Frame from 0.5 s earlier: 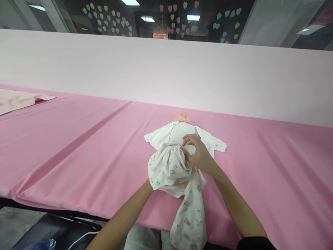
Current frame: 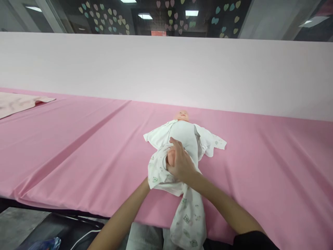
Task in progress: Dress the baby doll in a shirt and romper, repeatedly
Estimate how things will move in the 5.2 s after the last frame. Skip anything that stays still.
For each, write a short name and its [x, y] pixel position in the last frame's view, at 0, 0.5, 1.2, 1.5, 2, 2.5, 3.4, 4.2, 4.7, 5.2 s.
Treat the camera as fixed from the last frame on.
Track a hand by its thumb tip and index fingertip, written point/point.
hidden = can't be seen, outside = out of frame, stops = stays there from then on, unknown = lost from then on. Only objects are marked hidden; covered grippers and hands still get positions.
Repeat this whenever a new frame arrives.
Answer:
white printed baby romper pants: [174, 179] [173, 180] [174, 176] [174, 175] [182, 174] [179, 170] [179, 169] [179, 165] stops
right hand: [169, 160]/[168, 139] [176, 175]/[163, 159] [175, 161]/[169, 143] [175, 161]/[175, 156] [183, 146]/[185, 122] [183, 152]/[185, 153] [178, 144]/[175, 144] [182, 145]/[180, 141] [181, 151]/[178, 146] [182, 157]/[178, 149]

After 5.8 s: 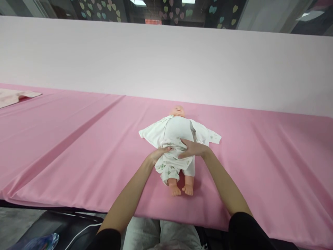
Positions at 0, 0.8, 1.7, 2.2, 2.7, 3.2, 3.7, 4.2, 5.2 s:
white printed baby romper pants: [171, 162] [172, 162] [174, 165] [175, 166] [184, 180] [186, 175] [182, 172] [177, 167] [178, 169]
left hand: [173, 150]/[177, 147] [178, 158]/[182, 151] [179, 155]/[176, 156] [172, 170]/[177, 167] [184, 176]/[179, 179] [179, 176]/[184, 178] [177, 169]/[190, 168] [183, 161]/[189, 156] [185, 168]/[189, 160]
right hand: [179, 157]/[171, 144] [182, 159]/[173, 148] [194, 180]/[182, 176] [196, 168]/[196, 153] [190, 166]/[188, 149] [190, 178]/[190, 153] [183, 168]/[185, 156] [185, 173]/[184, 161] [184, 174]/[183, 163]

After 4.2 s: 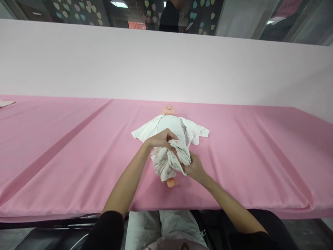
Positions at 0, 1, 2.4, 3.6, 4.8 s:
white printed baby romper pants: [171, 159] [171, 160] [175, 155] [175, 157] [176, 171]
left hand: [175, 153]/[181, 148] [177, 157]/[180, 151] [180, 157]/[181, 148] [194, 180]/[196, 181] [161, 159]/[153, 160]
right hand: [178, 163]/[177, 153] [178, 165]/[176, 156] [181, 159]/[179, 143] [187, 138]/[184, 140] [193, 151]/[198, 154]

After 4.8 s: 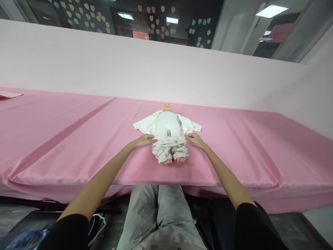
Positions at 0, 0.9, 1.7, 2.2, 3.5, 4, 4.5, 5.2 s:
baby doll: [169, 130] [169, 130] [166, 124] stops
white printed baby romper pants: [170, 149] [170, 138] [168, 131] stops
left hand: [159, 141]/[152, 142] [160, 126]/[157, 128] [154, 118]/[160, 121] [158, 112]/[156, 117] [150, 114]/[150, 115] [169, 110]/[169, 110] [172, 120]/[170, 115] [168, 117]/[168, 116]
right hand: [185, 138]/[189, 141] [177, 123]/[178, 126] [179, 118]/[175, 121] [180, 117]/[177, 124] [183, 119]/[184, 117] [183, 110]/[180, 109] [184, 120]/[189, 119] [186, 119]/[189, 116]

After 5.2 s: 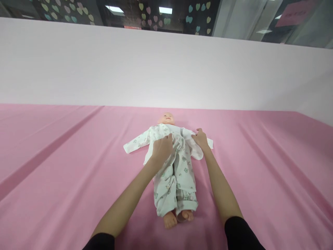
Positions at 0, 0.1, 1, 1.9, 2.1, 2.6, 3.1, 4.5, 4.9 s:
left hand: [170, 140]/[170, 138] [167, 136]/[167, 135] [161, 128]/[161, 126] [166, 124]/[167, 125] [166, 124]/[167, 124] [169, 126]/[172, 124] [169, 125]/[172, 124] [168, 126]/[168, 117] [168, 126]/[168, 118]
right hand: [194, 135]/[196, 130] [195, 134]/[197, 128] [173, 127]/[172, 126] [177, 128]/[174, 125] [177, 126]/[174, 124] [175, 124]/[173, 123] [175, 125]/[173, 123] [172, 126]/[171, 121] [173, 125]/[172, 125]

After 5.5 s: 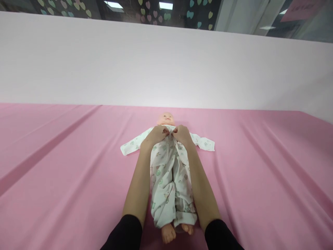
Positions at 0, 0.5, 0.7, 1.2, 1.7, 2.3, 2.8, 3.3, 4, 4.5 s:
left hand: [167, 133]/[169, 136] [168, 134]/[171, 136] [166, 134]/[170, 131] [166, 135]/[170, 130] [167, 134]/[169, 128] [167, 146]/[170, 146] [168, 144]/[171, 138] unknown
right hand: [174, 134]/[174, 139] [173, 134]/[170, 135] [175, 135]/[170, 137] [174, 136]/[170, 136] [171, 135]/[171, 136] [172, 147]/[177, 147] [172, 143]/[170, 145] [170, 147]/[170, 146] [168, 144]/[170, 144] [172, 145]/[175, 144]

